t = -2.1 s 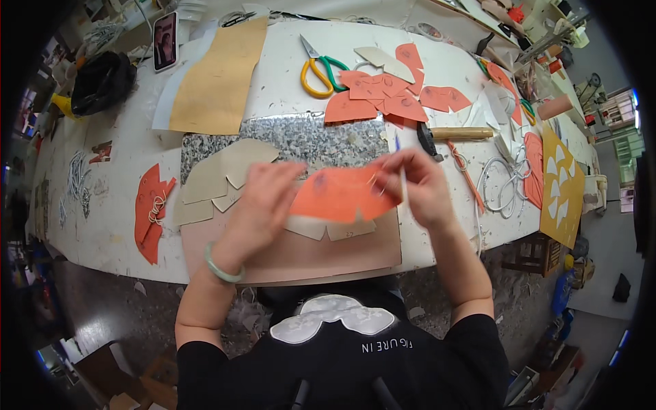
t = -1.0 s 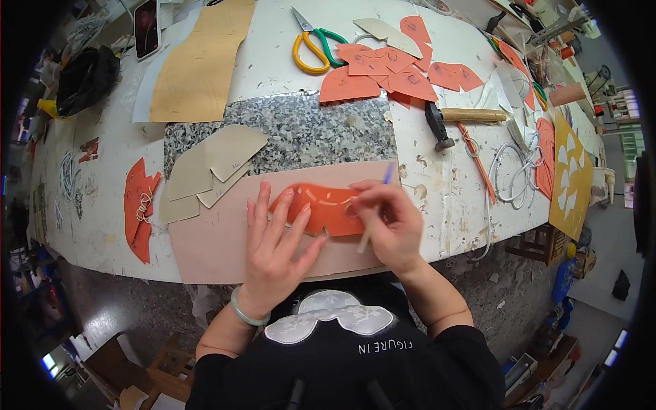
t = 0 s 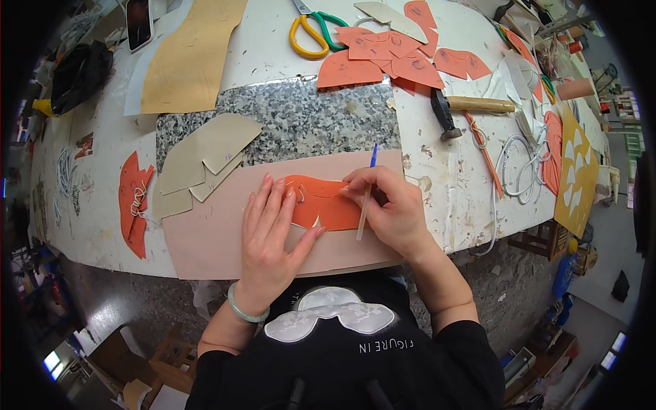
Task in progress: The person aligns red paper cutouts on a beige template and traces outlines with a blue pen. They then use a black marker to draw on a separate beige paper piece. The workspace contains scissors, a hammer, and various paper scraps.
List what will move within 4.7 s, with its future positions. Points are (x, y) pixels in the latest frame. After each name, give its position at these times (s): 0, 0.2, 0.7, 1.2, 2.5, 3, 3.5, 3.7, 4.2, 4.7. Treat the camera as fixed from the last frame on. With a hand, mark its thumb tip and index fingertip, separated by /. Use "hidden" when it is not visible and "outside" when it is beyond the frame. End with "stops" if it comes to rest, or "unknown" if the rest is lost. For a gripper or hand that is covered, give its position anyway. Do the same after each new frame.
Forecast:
blue pen: (367, 192) (369, 191) (368, 191) (367, 189) (317, 192) (395, 187) (392, 196) (392, 193) (368, 207) hidden
red paper template: (319, 203) (322, 204) (320, 204) (321, 203) (298, 196) (324, 202) (321, 201) (321, 201) (321, 203) (384, 40)
left hand: (311, 231)/(293, 191) (311, 232)/(297, 198) (310, 232)/(304, 209) (314, 243)/(308, 213) (342, 283)/(327, 227) (341, 283)/(329, 223) (339, 284)/(328, 223) (340, 282)/(329, 223) (285, 227)/(269, 177) (199, 173)/(174, 142)
right hand: (359, 189)/(356, 184) (361, 187)/(358, 183) (359, 188)/(358, 185) (359, 189)/(355, 185) (303, 207)/(300, 199) (369, 197)/(371, 188) (369, 200)/(372, 192) (368, 200)/(370, 194) (352, 215)/(353, 194) (408, 63)/(414, 49)

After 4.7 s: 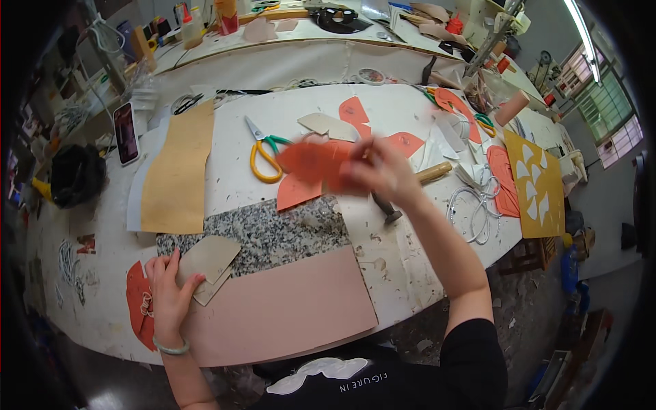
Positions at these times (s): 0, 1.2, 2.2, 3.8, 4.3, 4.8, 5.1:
blue pen: hidden hidden hidden (385, 214) (390, 210) (339, 314) (323, 322)
red paper template: (323, 164) (369, 232) stops
red paper template: (353, 172) (353, 172) (353, 172) (345, 195) (345, 196) (274, 303) (266, 307)
beige notched cutout: (205, 260) (271, 304) stops
string-tied bundle of red templates: (140, 303) (140, 303) (144, 301) (119, 294) (122, 305) (128, 294) (128, 294)
left hand: (199, 279)/(175, 252) (249, 312)/(246, 290) (154, 308)/(129, 302) (120, 298)/(102, 296) (109, 306)/(99, 301) (214, 320)/(197, 298) (269, 337)/(248, 310)
right hand: (346, 175)/(350, 161) (384, 157)/(385, 150) (389, 162)/(391, 156) (384, 222)/(389, 221) (387, 223)/(393, 221) (331, 315)/(333, 310) (320, 324)/(314, 322)

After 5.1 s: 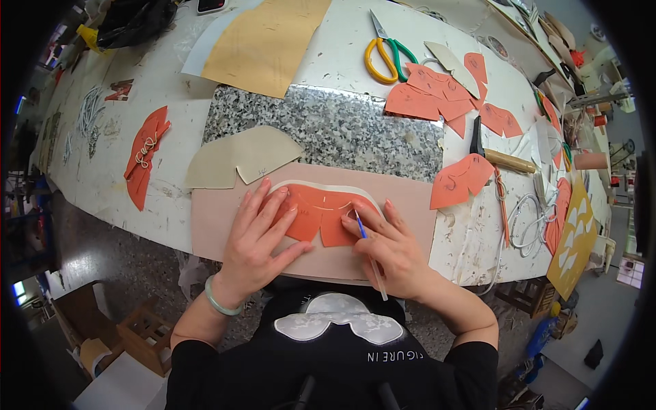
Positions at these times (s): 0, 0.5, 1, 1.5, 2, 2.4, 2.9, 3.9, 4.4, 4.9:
blue pen: (370, 254) (379, 243) (380, 243) (403, 230) (380, 210) (390, 214) (309, 176) (346, 206) (439, 142) (394, 200)
red paper template: (321, 213) (318, 209) (318, 206) (314, 206) (316, 207) (315, 207) (285, 203) (300, 216) (405, 134) (352, 258)
beige notched cutout: (323, 183) (323, 183) (323, 183) (323, 183) hidden hidden hidden (279, 192) (379, 155) (392, 149)
beige notched cutout: (242, 157) (242, 157) (242, 157) (242, 157) (242, 157) (242, 157) (242, 157) (243, 156) (323, 251) (280, 234)
left hand: (301, 250)/(293, 210) (307, 243)/(299, 215) (307, 247)/(304, 223) (303, 251)/(325, 228) (304, 248)/(328, 228) (303, 250)/(326, 227) (306, 251)/(327, 225) (226, 172)/(200, 143) (271, 226)/(270, 208) (266, 222)/(261, 182)
right hand: (365, 255)/(362, 250) (365, 240)/(366, 237) (363, 243)/(369, 240) (378, 234)/(376, 216) (356, 211)/(360, 203) (365, 217)/(370, 208) (292, 189)/(294, 183) (328, 227)/(337, 207) (428, 135)/(434, 131) (362, 218)/(381, 195)

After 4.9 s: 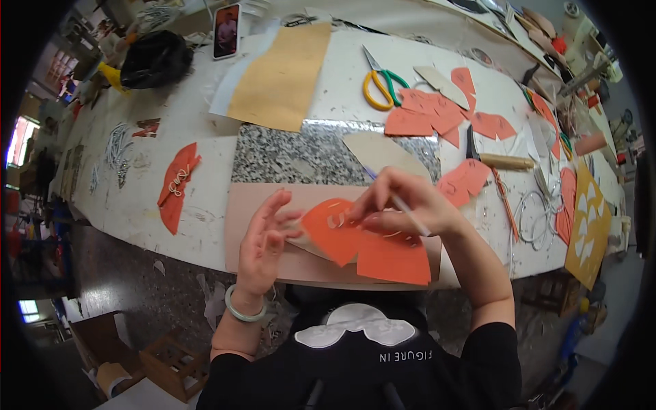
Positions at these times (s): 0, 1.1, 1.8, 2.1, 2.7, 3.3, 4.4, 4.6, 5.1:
blue pen: (398, 203) (399, 223) (398, 223) (401, 222) (405, 223) (371, 217) (367, 225) (386, 240) (446, 216)
red paper template: (364, 242) (344, 236) (343, 237) (344, 237) (343, 236) (343, 235) (338, 237) (339, 236) (377, 194)
beige notched cutout: (305, 243) hidden hidden hidden hidden hidden hidden hidden (353, 236)
left hand: (293, 232)/(287, 201) (309, 234)/(306, 215) (333, 259)/(332, 240) (334, 259)/(333, 240) (334, 259)/(337, 242) (336, 261)/(337, 243) (331, 262)/(334, 241) (322, 252)/(313, 219) (328, 253)/(313, 198)
right hand: (373, 221)/(386, 201) (374, 236)/(390, 224) (376, 235)/(390, 221) (395, 229)/(393, 215) (382, 231)/(386, 227) (355, 225)/(358, 221) (351, 232)/(346, 218) (359, 252)/(364, 235) (402, 205)/(415, 192)

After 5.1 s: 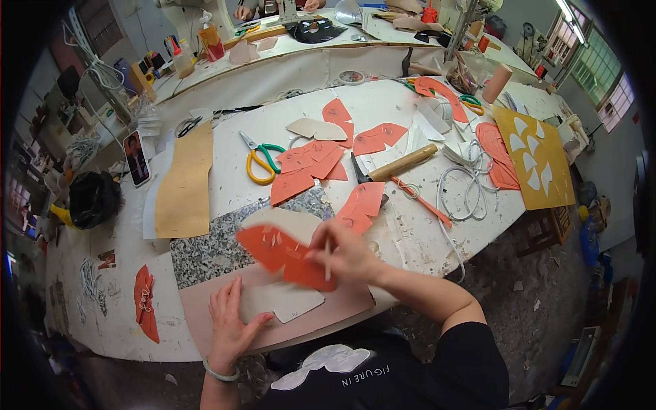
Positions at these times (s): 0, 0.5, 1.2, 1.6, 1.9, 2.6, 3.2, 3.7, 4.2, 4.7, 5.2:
blue pen: (328, 256) (349, 173) (362, 173) stops
wooden-handled hammer: (392, 169) (392, 169) (407, 160) (461, 90) (447, 142) (359, 269) (348, 281) (341, 289) (333, 288) (320, 295) (311, 300)
red paper template: (287, 256) (327, 197) stops
beige notched cutout: (282, 298) (285, 302) (256, 307) (257, 305) (261, 298) (268, 303) (271, 301) (272, 300) (272, 301) stops
left hand: (273, 319)/(240, 280) (277, 311)/(261, 293) (273, 336)/(273, 317) (304, 337)/(302, 323) (317, 320)/(311, 307) (318, 334)/(310, 320) (318, 323)/(313, 321) (316, 326)/(310, 323) (308, 331)/(303, 328) (302, 333)/(298, 328) (296, 333)/(293, 329)
right hand: (311, 256)/(317, 240) (348, 175)/(338, 164) (400, 175)/(396, 160) (450, 110)/(452, 88) (453, 129)/(425, 124) (328, 302)/(338, 291) (327, 311)/(337, 311) (317, 313)/(330, 314) (311, 315)/(321, 317) (304, 320)/(312, 320) (297, 321)/(305, 322)

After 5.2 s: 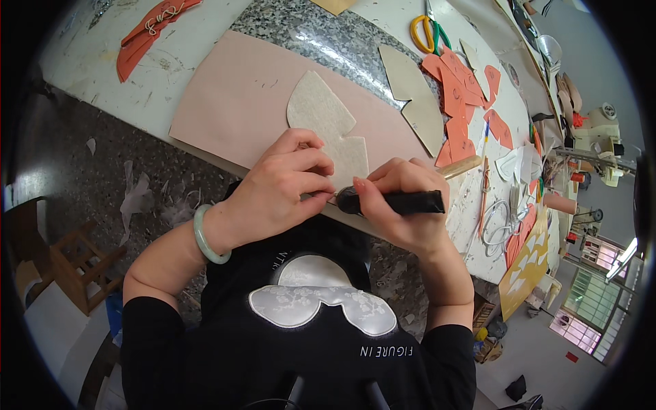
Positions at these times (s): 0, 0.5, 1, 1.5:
wooden-handled hammer: (422, 186) (420, 183) (420, 180) (412, 176)
left hand: (323, 196)/(329, 189) (320, 193)/(323, 185) (316, 188)/(319, 179) (314, 179)/(312, 174)
right hand: (360, 187)/(378, 199) (359, 183)/(377, 196) (354, 183)/(373, 196) (350, 174)/(367, 187)

